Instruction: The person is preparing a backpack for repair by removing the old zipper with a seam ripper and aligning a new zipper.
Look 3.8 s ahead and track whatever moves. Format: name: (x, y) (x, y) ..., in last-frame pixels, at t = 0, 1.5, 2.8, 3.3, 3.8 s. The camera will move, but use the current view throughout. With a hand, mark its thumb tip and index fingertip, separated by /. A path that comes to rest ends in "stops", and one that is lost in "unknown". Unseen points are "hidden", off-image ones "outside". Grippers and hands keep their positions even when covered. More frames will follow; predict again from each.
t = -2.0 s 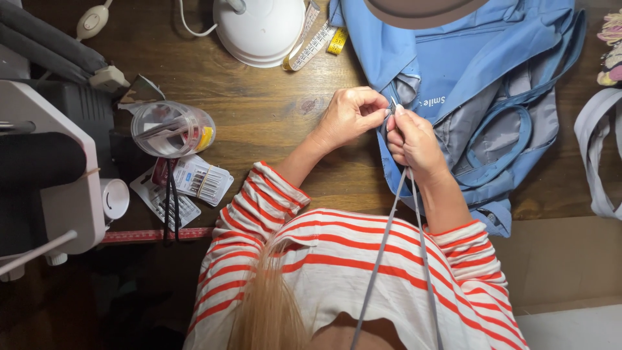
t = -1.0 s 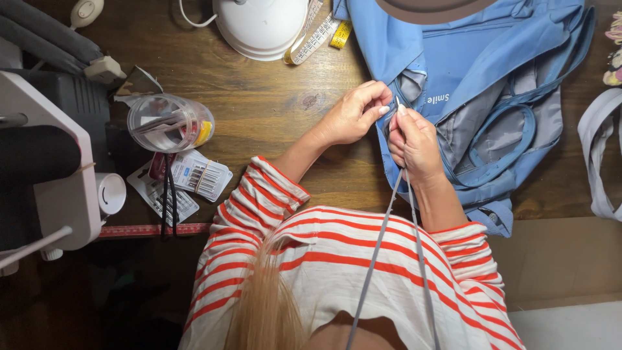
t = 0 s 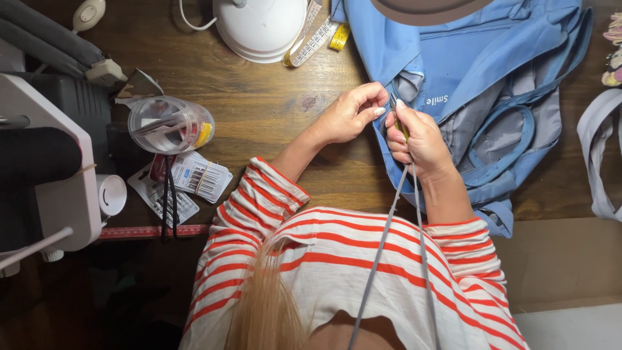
blue backpack: (465, 94) (468, 95) (467, 97) (459, 101) (471, 115)
yellow-green thread snips: (400, 119) (402, 108) (407, 119) (429, 166) (527, 241)
old blue zipper strip: hidden hidden (395, 99) (397, 146) (541, 225)
left hand: (383, 110)/(382, 109) (382, 89)/(379, 103) (379, 88)/(379, 102) (374, 93)/(360, 90) (487, 236)/(495, 214)
right hand: (399, 101)/(387, 122) (401, 87)/(389, 108) (408, 94)/(393, 117) (407, 164)/(419, 169) (506, 229)/(501, 218)

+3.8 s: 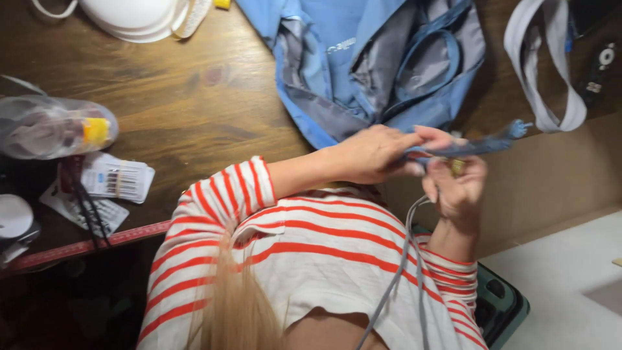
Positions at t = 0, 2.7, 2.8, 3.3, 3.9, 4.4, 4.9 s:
blue backpack: (374, 49) (396, 45) (404, 55) (409, 64) (409, 64) (428, 52) (416, 65)
right hand: (433, 159)/(428, 151) (495, 43)/(484, 27) (483, 56)/(471, 39) (414, 73)/(414, 67) (424, 105)/(432, 88) (454, 106)/(432, 106) (480, 89)/(472, 90)

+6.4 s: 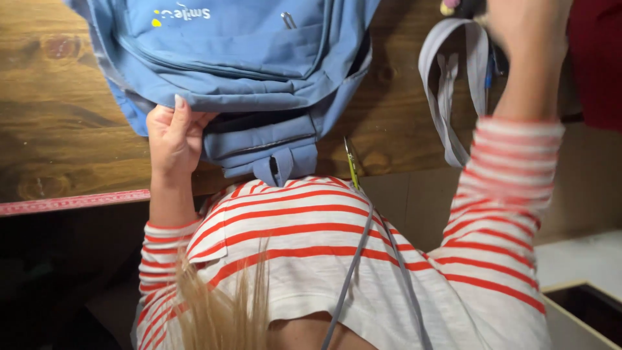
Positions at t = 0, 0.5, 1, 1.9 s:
blue backpack: (238, 53) (225, 103) stops
long light gray zipper: (452, 87) (395, 176) (281, 178) (165, 135)
left hand: (184, 98)/(197, 115) (340, 236)/(366, 187) (110, 203)/(72, 211) (98, 153)/(53, 115)
right hand: (483, 7)/(509, 0) (373, 188)/(382, 189) (492, 131)/(494, 139) (356, 152)/(351, 165)

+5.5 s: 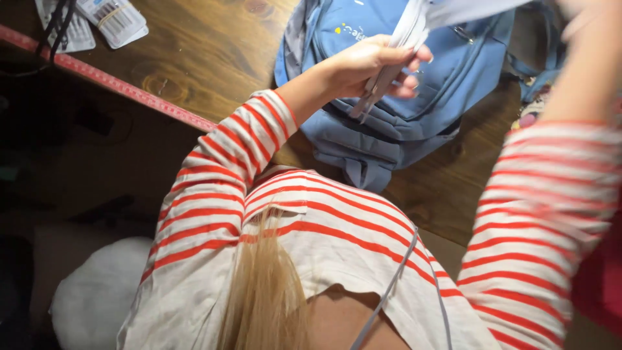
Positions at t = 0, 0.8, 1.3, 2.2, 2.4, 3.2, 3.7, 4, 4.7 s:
long light gray zipper: (413, 24) (396, 48) (396, 49) (392, 46) (394, 45) (396, 49) (390, 88) (374, 86) (355, 100)
left hand: (416, 50)/(426, 60) (374, 94)/(386, 97) (370, 102)/(386, 94) (363, 92)/(375, 98) (375, 86)/(365, 95) (375, 100)/(379, 102) (338, 139)/(334, 151) (240, 148)/(241, 157) (209, 131)/(206, 145)

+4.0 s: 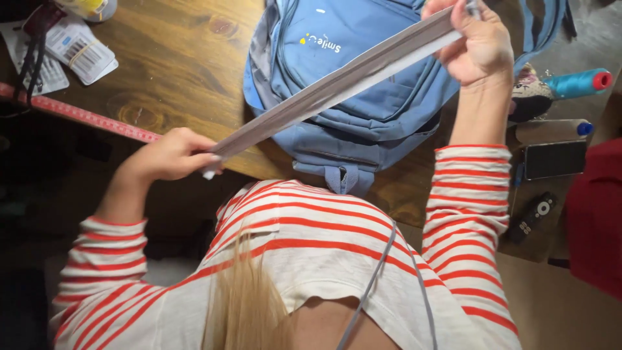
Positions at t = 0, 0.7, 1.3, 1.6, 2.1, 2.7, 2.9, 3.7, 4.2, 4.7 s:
yellow-green thread snips: hidden hidden hidden hidden hidden hidden hidden (433, 122) (416, 106) (406, 108)
long light gray zipper: (340, 86) (324, 102) (315, 118) (403, 99) (407, 92) (382, 78) (381, 79) (395, 89) (390, 73) (393, 83)
left hand: (218, 161)/(220, 170) (186, 148)/(185, 161) (408, 94)/(408, 53) (413, 99)/(408, 110) (416, 95)/(426, 99) (398, 74)/(396, 90) (397, 75)/(396, 89) (413, 96)/(410, 108) (400, 74)/(402, 89) (399, 86)/(404, 96)
right hand: (452, 9)/(443, 7) (439, 70)/(456, 62) (413, 86)/(419, 77) (471, 91)/(506, 73) (336, 198)/(340, 203) (350, 213)/(330, 217) (353, 251)/(359, 251) (414, 94)/(420, 93) (429, 104)/(403, 102) (419, 110)/(394, 120)

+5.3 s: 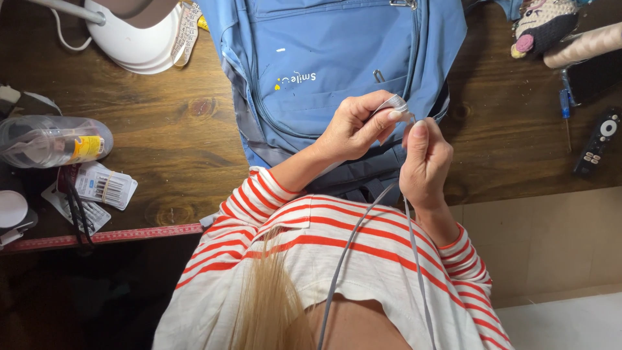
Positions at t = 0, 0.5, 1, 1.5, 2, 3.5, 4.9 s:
yellow-green thread snips: (414, 124) (417, 126) (421, 126) (423, 128) (449, 129) (424, 142) (422, 155)
long light gray zipper: (389, 107) (395, 109) (397, 111) (401, 114) (406, 124) (408, 139) (410, 151)
left hand: (397, 111)/(405, 119) (402, 113)/(409, 119) (405, 115)/(412, 120) (406, 119)/(413, 125) (413, 132)/(415, 138) (410, 140)/(422, 136) (411, 153)/(423, 152)
right hand: (426, 123)/(407, 144) (427, 125)/(399, 140) (431, 127)/(407, 145) (434, 126)/(411, 144) (425, 112)/(425, 115) (428, 146)/(425, 137) (426, 161)/(432, 151)

